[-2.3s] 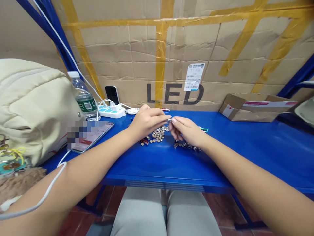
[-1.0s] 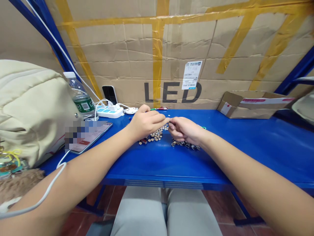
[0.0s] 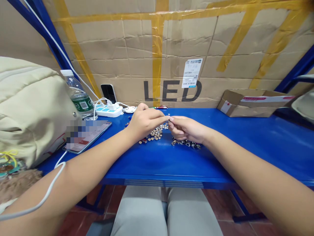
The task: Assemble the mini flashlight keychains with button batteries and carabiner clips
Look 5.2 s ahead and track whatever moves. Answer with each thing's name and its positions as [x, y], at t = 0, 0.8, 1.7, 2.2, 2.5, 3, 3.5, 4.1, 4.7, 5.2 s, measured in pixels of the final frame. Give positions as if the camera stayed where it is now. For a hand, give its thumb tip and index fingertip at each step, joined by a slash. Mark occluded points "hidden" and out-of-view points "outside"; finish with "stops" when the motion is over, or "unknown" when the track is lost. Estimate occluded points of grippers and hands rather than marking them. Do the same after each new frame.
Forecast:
silver mini flashlight body: [166, 120] [164, 119] [163, 119] [161, 119] hidden hidden hidden hidden [160, 125] [160, 122]
silver carabiner clip: hidden hidden hidden hidden [191, 126] [185, 117] [171, 117] [167, 119] stops
left hand: [166, 120]/[170, 118] [167, 121]/[169, 118] [167, 121]/[169, 117] [167, 121]/[169, 119] [168, 122]/[170, 120] [169, 121]/[169, 122] [168, 115]/[163, 122] [168, 115]/[162, 124] [162, 106]/[164, 128] [162, 104]/[159, 125]
right hand: [169, 117]/[173, 126] [169, 119]/[173, 125] [170, 115]/[173, 124] [180, 112]/[184, 118] [191, 128]/[194, 129] [187, 118]/[187, 119] [169, 121]/[169, 115] [170, 124]/[173, 126] [168, 120]/[174, 128] [168, 121]/[174, 129]

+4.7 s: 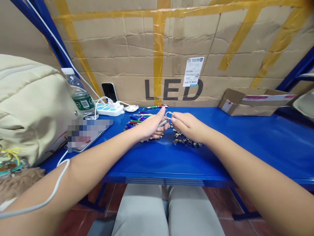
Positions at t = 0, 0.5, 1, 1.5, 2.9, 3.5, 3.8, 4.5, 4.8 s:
silver mini flashlight body: [162, 123] [162, 121] [152, 115] [163, 110] [165, 105] [164, 107] [157, 107] stops
silver flashlight end cap: [166, 119] [165, 118] [154, 110] [167, 108] hidden hidden hidden hidden hidden
silver carabiner clip: [169, 115] [168, 116] [157, 109] hidden hidden hidden hidden [150, 106] [151, 107]
left hand: [164, 105]/[166, 127] [164, 102]/[161, 124] [155, 105]/[158, 110] [142, 94]/[147, 96] [149, 110]/[148, 110] [149, 115]/[150, 115] [154, 108]/[154, 108] [149, 114]/[149, 114] [149, 113]/[150, 114]
right hand: [170, 118]/[176, 126] [170, 119]/[176, 128] [175, 114]/[177, 118] [173, 119]/[172, 121] [171, 105]/[165, 105] [166, 109]/[166, 110] [160, 110]/[157, 109] stops

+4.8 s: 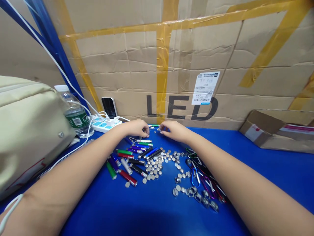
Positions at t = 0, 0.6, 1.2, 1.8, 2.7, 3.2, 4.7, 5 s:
left hand: [148, 135]/[149, 136] [157, 129]/[160, 128] [153, 133]/[155, 133] [157, 128]/[157, 127] [156, 130]/[158, 127] [157, 135]/[158, 133] stops

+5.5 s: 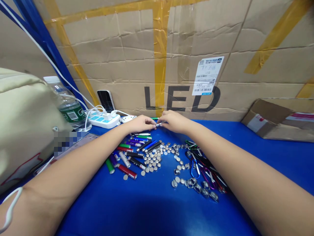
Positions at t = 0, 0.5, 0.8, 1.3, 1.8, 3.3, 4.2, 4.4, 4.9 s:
silver mini flashlight body: [159, 125] [159, 124] [160, 125] [165, 119] [163, 121] [161, 121] [161, 120] stops
silver flashlight end cap: hidden hidden hidden hidden [161, 119] [158, 119] [152, 113] [156, 116] [153, 111]
silver button battery: hidden [157, 132] [157, 132] [158, 131] [161, 119] hidden hidden hidden hidden
left hand: [155, 127]/[157, 127] [155, 128]/[156, 127] [156, 127]/[156, 128] [158, 132]/[159, 130] [161, 119]/[161, 118] [157, 120]/[159, 119] [155, 115]/[154, 112] [157, 117]/[158, 114] [156, 112]/[155, 112]
right hand: [161, 124]/[158, 124] [161, 124]/[158, 124] [162, 125]/[158, 125] [166, 120]/[163, 118] [163, 122]/[161, 121] [162, 124]/[159, 122] [161, 125]/[159, 122] [160, 124]/[158, 122] [158, 123]/[157, 121]

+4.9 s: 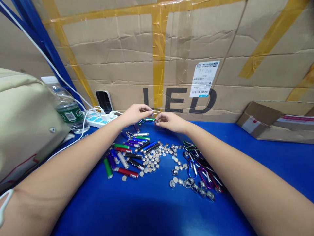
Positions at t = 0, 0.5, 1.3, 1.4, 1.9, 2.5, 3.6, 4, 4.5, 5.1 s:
left hand: [155, 113]/[153, 113] [154, 113]/[152, 114] [155, 119]/[151, 115] [155, 117]/[151, 114] [156, 113]/[154, 109] [156, 115]/[154, 113] [154, 118]/[154, 116] stops
right hand: [157, 124]/[156, 122] [157, 124]/[155, 121] [156, 120]/[155, 119] [156, 119]/[155, 118] [157, 117]/[156, 116] [158, 115]/[157, 117] [155, 119]/[161, 123] [153, 121]/[162, 123] [152, 122]/[157, 125] [155, 117]/[160, 123]

